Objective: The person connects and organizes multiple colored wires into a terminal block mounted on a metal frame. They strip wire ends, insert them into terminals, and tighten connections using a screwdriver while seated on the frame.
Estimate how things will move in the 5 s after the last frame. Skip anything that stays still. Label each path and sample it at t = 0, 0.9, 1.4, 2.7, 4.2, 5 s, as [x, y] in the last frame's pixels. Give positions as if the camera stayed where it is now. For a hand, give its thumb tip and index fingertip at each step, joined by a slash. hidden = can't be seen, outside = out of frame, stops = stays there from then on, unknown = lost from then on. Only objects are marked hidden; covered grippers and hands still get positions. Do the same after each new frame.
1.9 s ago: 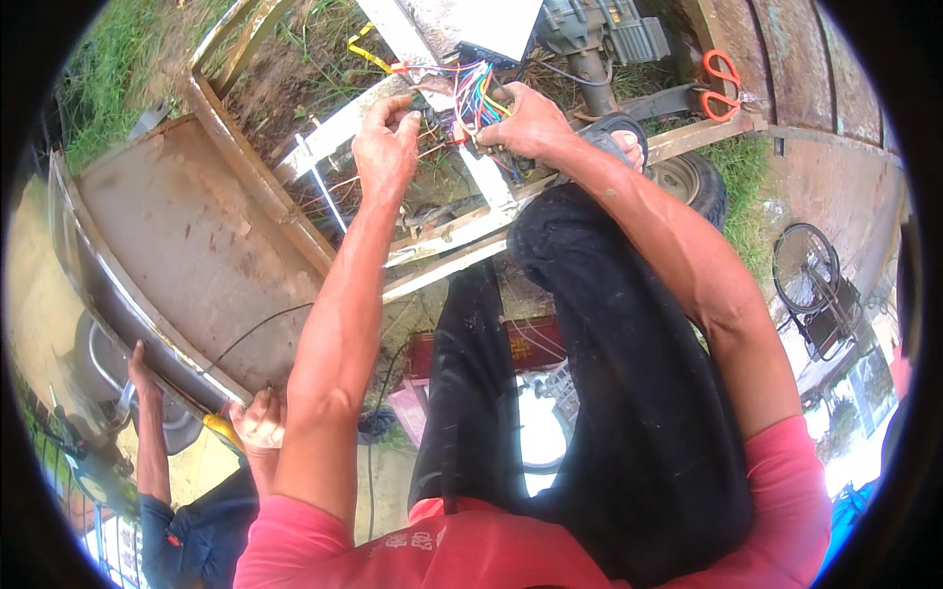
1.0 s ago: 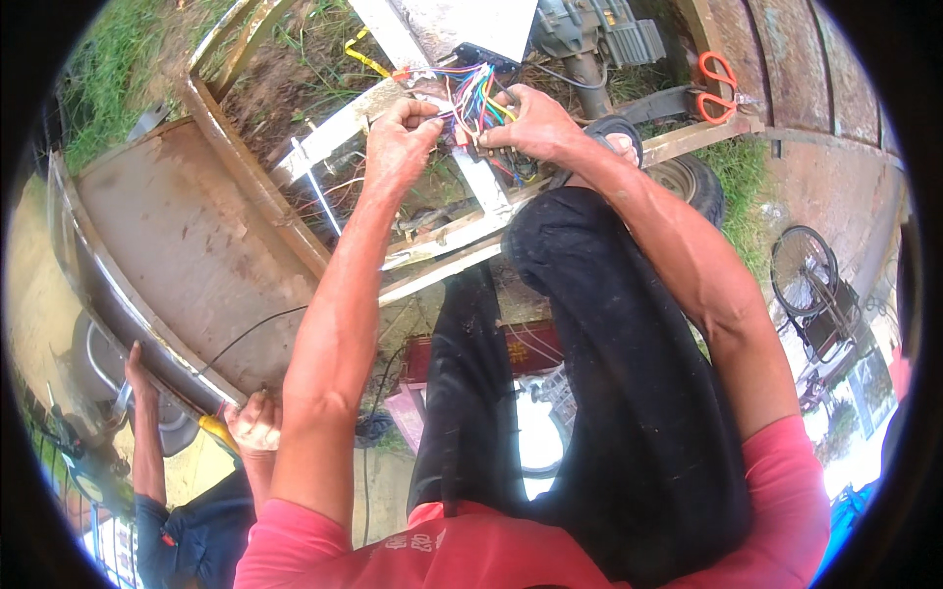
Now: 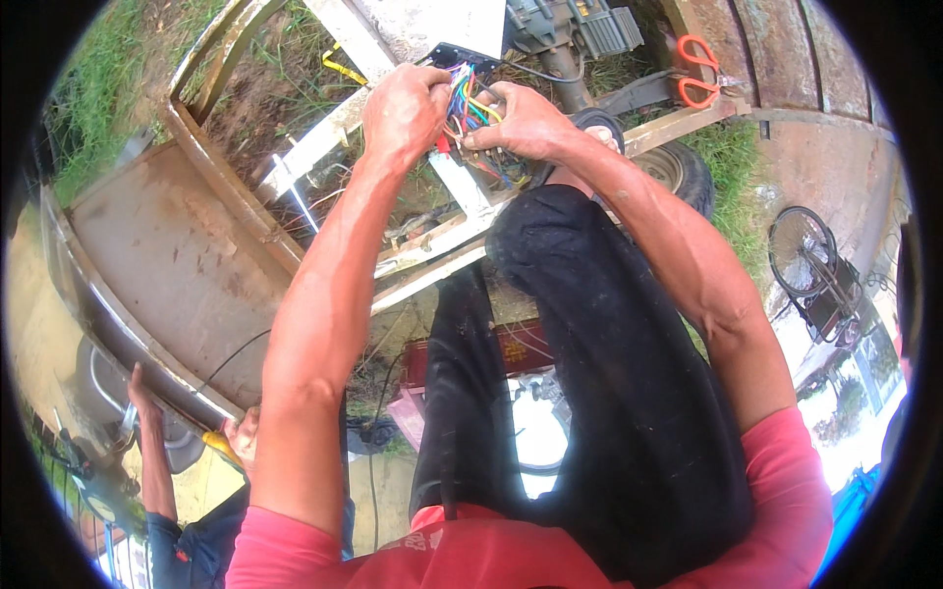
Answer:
left hand: [446, 86]/[444, 76] [455, 69]/[446, 84] [440, 85]/[437, 87] [460, 92]/[436, 90] [473, 118]/[454, 101] [463, 146]/[440, 126]

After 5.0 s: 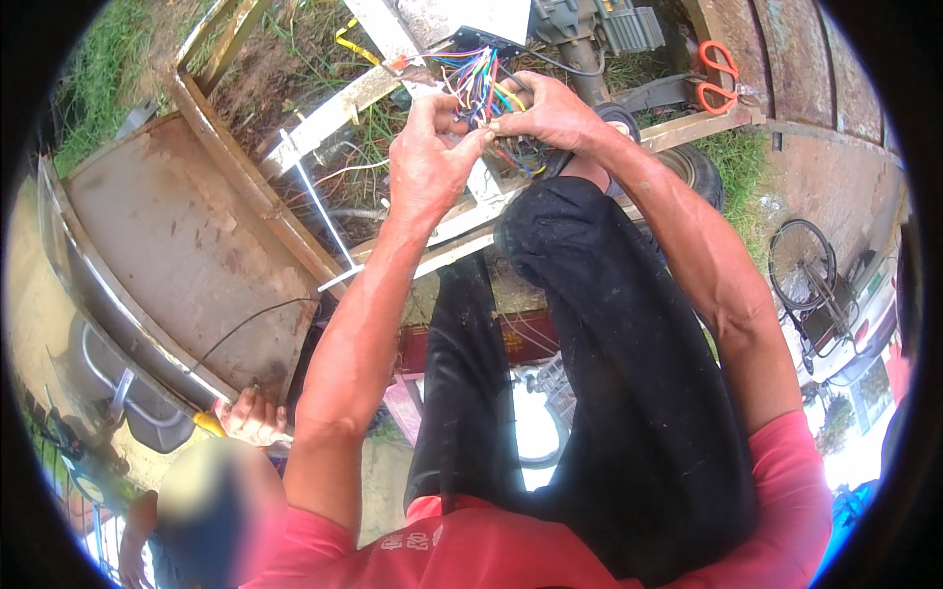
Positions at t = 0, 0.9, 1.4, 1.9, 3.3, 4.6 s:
terminal block with metal studs: hidden [485, 132] [483, 133] [482, 133] [511, 125] [499, 121]
left hand: [479, 131]/[456, 109] [418, 89]/[427, 83] [440, 126]/[442, 117] [460, 119]/[454, 120] [428, 109]/[426, 97] [444, 120]/[446, 108]
right hand: [493, 128]/[500, 97] [490, 131]/[499, 98] [490, 132]/[500, 99] [487, 127]/[498, 101] [525, 98]/[517, 92] [534, 127]/[516, 98]

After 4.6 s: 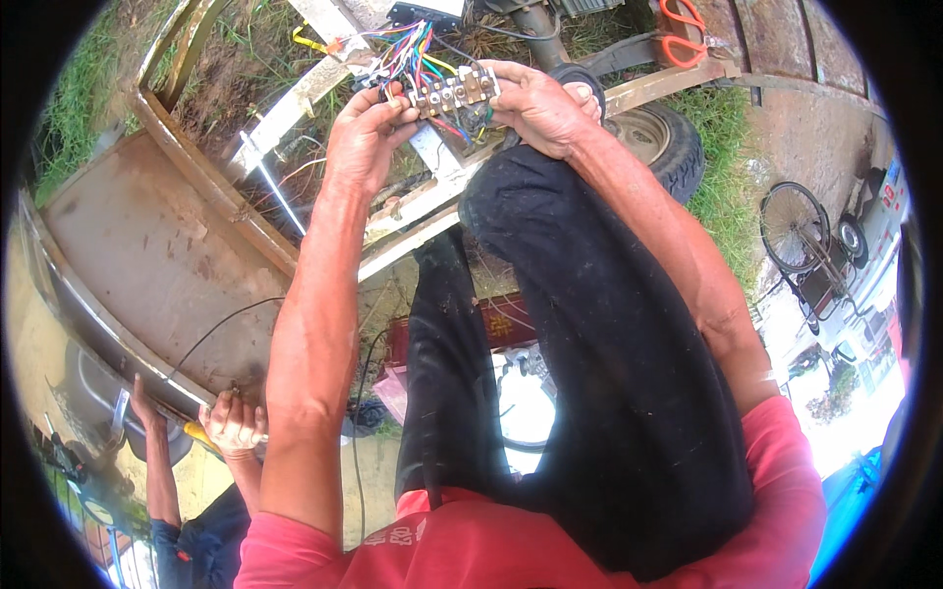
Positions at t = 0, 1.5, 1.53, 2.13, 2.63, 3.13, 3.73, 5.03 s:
terminal block with metal studs: [452, 94] [455, 93] [455, 93] [457, 92] [458, 92] [464, 95] [467, 93] [411, 95]
right hand: [488, 96]/[469, 70] [492, 104]/[471, 70] [492, 104]/[471, 70] [484, 114]/[473, 70] [482, 113]/[474, 71] [470, 115]/[485, 67] [472, 109]/[487, 66] [416, 92]/[419, 76]

